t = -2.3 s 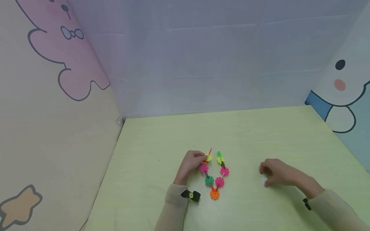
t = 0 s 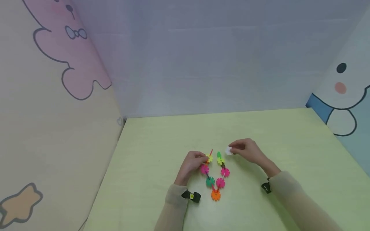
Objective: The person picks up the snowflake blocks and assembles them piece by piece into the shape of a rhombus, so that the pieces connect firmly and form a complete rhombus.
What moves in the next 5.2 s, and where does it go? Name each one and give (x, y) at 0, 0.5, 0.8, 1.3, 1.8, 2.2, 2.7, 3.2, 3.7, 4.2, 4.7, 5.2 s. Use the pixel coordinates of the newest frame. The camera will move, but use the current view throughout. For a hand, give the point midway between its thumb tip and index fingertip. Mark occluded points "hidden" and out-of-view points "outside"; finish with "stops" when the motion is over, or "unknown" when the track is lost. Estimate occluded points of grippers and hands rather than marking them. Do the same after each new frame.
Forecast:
white snowflake block: (229, 151) (221, 147) (217, 146) (216, 147) (215, 147) (214, 148) (215, 149) (214, 148) (211, 150) stops
right hand: (229, 149) (221, 144) (218, 143) (216, 144) (215, 145) (214, 146) (214, 147) (213, 146) (210, 148) (212, 148) (219, 156) (220, 160)

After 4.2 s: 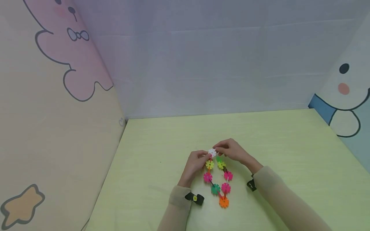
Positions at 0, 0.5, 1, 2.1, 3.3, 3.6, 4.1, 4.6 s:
right hand: (213, 149) (221, 157) (221, 162) (218, 164) stops

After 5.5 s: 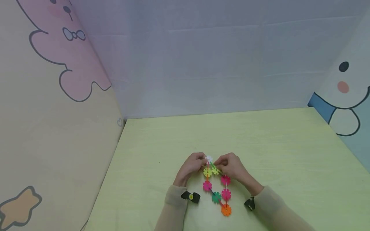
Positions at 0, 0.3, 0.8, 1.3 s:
white snowflake block: (209, 160) (209, 158) (212, 153) (213, 150)
multicolored snowflake block assembly: (217, 187) (217, 186) (216, 180) (216, 177)
right hand: (215, 167) (215, 164) (217, 160) (218, 157)

